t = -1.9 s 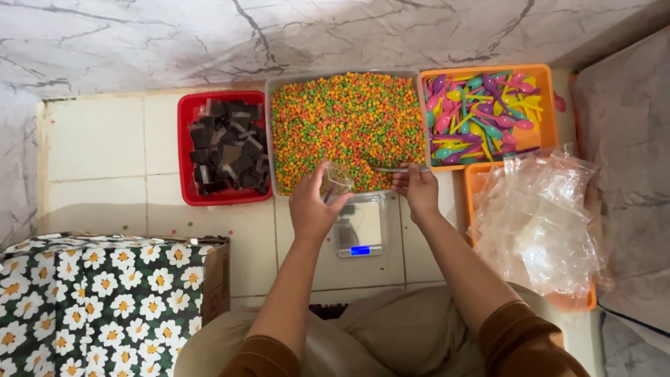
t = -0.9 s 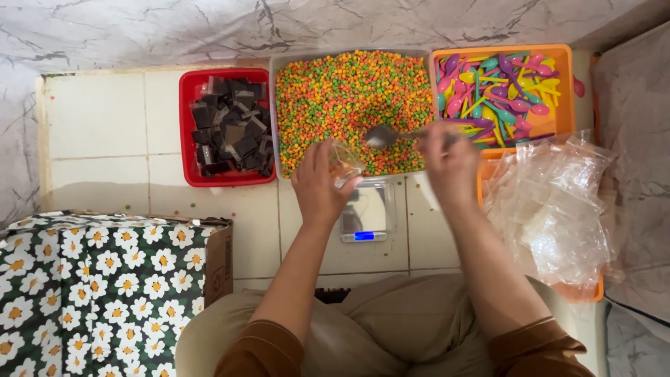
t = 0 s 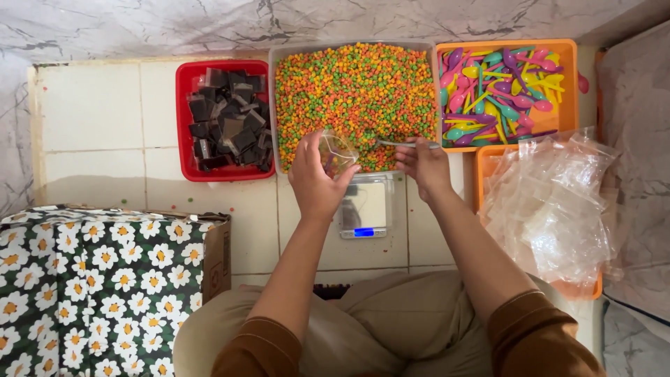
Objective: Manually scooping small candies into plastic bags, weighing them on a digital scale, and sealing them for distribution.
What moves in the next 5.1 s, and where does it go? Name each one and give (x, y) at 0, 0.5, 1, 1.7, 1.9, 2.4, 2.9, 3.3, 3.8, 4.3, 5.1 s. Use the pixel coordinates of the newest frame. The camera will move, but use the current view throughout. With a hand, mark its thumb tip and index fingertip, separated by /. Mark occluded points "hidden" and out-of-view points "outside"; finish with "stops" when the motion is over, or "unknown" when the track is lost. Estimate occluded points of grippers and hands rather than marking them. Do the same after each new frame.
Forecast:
metal spoon: (398, 145) (409, 131) (425, 151) (414, 142) (425, 134) (411, 142) (421, 153) (402, 160) stops
small clear zip bag: (337, 153) (346, 153) (334, 152) (333, 152) (334, 152) (334, 154) (334, 152) (335, 151) (333, 150) (331, 151) (314, 151)
left hand: (362, 166)/(323, 130) (361, 172)/(332, 130) (356, 157)/(322, 135) (356, 159)/(319, 134) (357, 159)/(320, 133) (358, 160)/(320, 135) (358, 157)/(319, 132) (360, 159)/(320, 132) (355, 155)/(317, 129) (354, 157)/(316, 130) (333, 157)/(297, 138)
right hand: (423, 140)/(410, 140) (443, 119)/(426, 125) (446, 125)/(437, 139) (422, 134)/(423, 140) (433, 129)/(438, 132) (436, 137)/(423, 136) (440, 141)/(449, 135) (388, 142)/(381, 140) (394, 136)/(397, 129) (397, 122)/(399, 117) (368, 102)/(368, 88)

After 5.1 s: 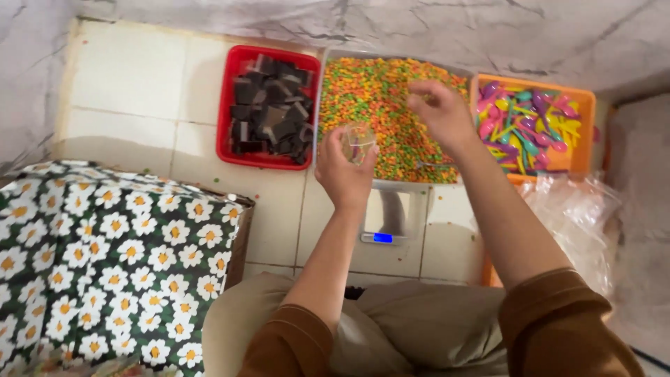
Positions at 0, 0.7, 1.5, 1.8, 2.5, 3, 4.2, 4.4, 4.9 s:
metal spoon: (440, 164) (456, 162) (462, 132) (428, 144) (447, 147) (463, 136) (439, 169) stops
small clear zip bag: (357, 143) (362, 145) (382, 154) (386, 159) (377, 143) (382, 152) (399, 168) (417, 229) (431, 349)
left hand: (374, 151)/(343, 129) (386, 152)/(351, 131) (395, 172)/(374, 132) (401, 174)/(377, 133) (400, 152)/(364, 125) (404, 165)/(376, 127) (428, 184)/(389, 143) (448, 252)/(411, 208) outside/(432, 371)
right hand: (412, 104)/(413, 91) (458, 150)/(456, 145) (499, 123)/(484, 124) (441, 140)/(436, 135) (468, 144)/(458, 143) (504, 128)/(491, 130) (472, 164)/(490, 156) (428, 247)/(446, 226) (457, 333)/(458, 329)

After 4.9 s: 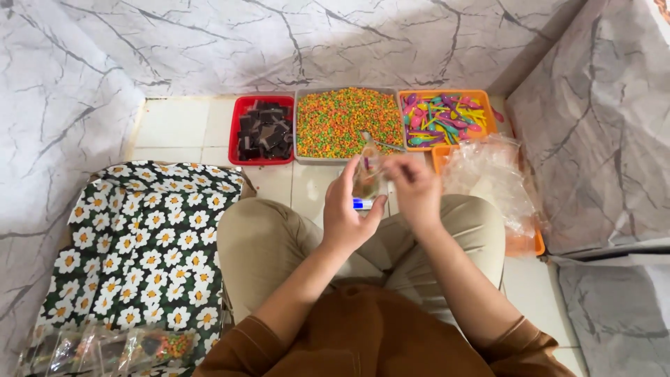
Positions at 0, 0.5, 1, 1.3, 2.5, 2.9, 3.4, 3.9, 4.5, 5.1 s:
small clear zip bag: (367, 176) (373, 177) (358, 184) (360, 186) (353, 169) (328, 157) (321, 135) (322, 137) (335, 164) (372, 187)
dark chocolate sachet: hidden hidden hidden hidden hidden hidden hidden (280, 123) (326, 154) (372, 191)
left hand: (388, 200)/(359, 159) (376, 185)/(371, 159) (345, 179)/(338, 179) (344, 172)/(326, 176) (347, 166)/(345, 169) (323, 153)/(317, 155) (288, 142)/(282, 134) (289, 124)/(287, 120) (328, 159)/(324, 157) (375, 205)/(371, 187)
right hand: (383, 167)/(382, 163) (386, 165)/(384, 156) (426, 159)/(422, 156) (427, 156)/(422, 154) (384, 186)/(390, 168) (317, 176)/(330, 146) (304, 143)/(318, 126) (308, 144)/(322, 126) (333, 173)/(337, 150) (359, 190)/(373, 163)

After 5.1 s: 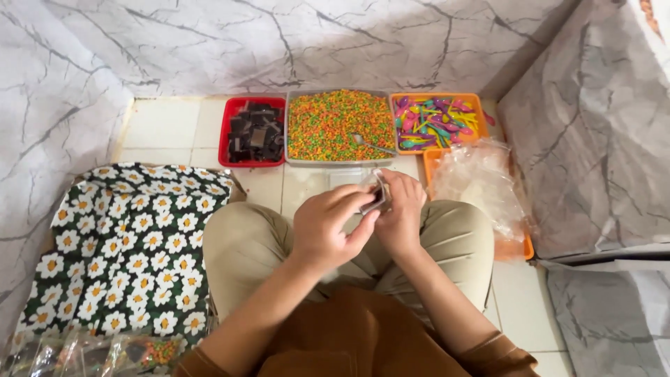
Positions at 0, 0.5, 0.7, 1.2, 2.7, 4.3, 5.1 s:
small clear zip bag: (374, 196) (380, 213) (382, 229) (386, 235) (388, 239) (151, 375) (180, 364)
dark chocolate sachet: (374, 199) (383, 214) (384, 224) (385, 226) (390, 233) (141, 371) (159, 362)
left hand: (378, 213)/(373, 195) (371, 212)/(376, 186) (378, 216)/(380, 188) (394, 243)/(381, 232) (389, 224)/(393, 215) outside (152, 359)/(151, 357)
right hand: (361, 200)/(375, 172) (393, 225)/(398, 192) (393, 214)/(392, 195) (403, 208)/(380, 202) (400, 224)/(400, 217) unknown

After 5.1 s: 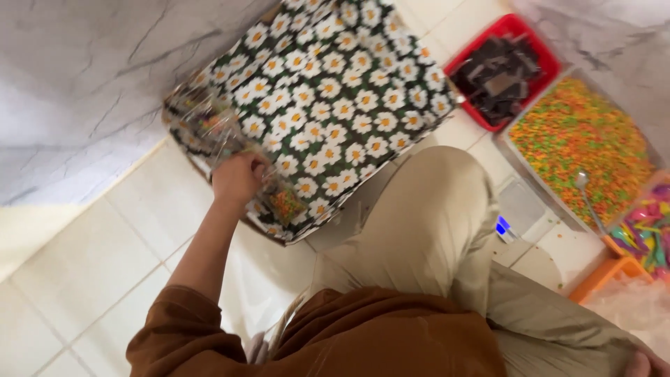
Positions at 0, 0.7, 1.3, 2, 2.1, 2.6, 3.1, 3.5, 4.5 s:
small clear zip bag: hidden hidden hidden outside outside (593, 217) (591, 211) (550, 235) (577, 222)
left hand: (261, 170)/(260, 166) (531, 175)/(532, 167) (493, 175)/(489, 166) (501, 178)/(499, 169) (512, 181)/(514, 174) (591, 220)/(607, 207) (600, 220)/(589, 219) (541, 242)/(609, 227) (565, 233)/(594, 218)

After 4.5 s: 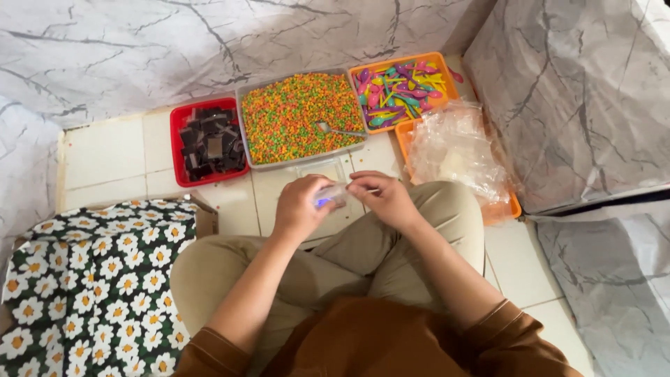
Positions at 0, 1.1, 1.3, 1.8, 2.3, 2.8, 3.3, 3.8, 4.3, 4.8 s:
small clear zip bag: (333, 195) (348, 107) (347, 106) (345, 109) (346, 110) (330, 119) (270, 142) (275, 145) (293, 142) (295, 143)
small yellow plastic spoon: hidden hidden hidden (378, 107) (360, 106) (329, 105) (268, 148) (274, 151) (291, 147) (291, 147)
left hand: (338, 206)/(334, 186) (360, 117)/(345, 92) (360, 118)/(343, 93) (358, 120)/(339, 98) (359, 120)/(339, 98) (347, 134)/(326, 106) (287, 146)/(267, 136) (294, 151)/(270, 138) (309, 149)/(289, 132) (310, 150)/(285, 130)
right hand: (353, 191)/(352, 187) (380, 121)/(377, 118) (380, 117)/(378, 115) (387, 112)/(392, 110) (391, 101)/(389, 96) (350, 96)/(336, 96) (359, 139)/(356, 133) (359, 142)/(361, 136) (354, 132)/(345, 134) (363, 113)/(351, 120)

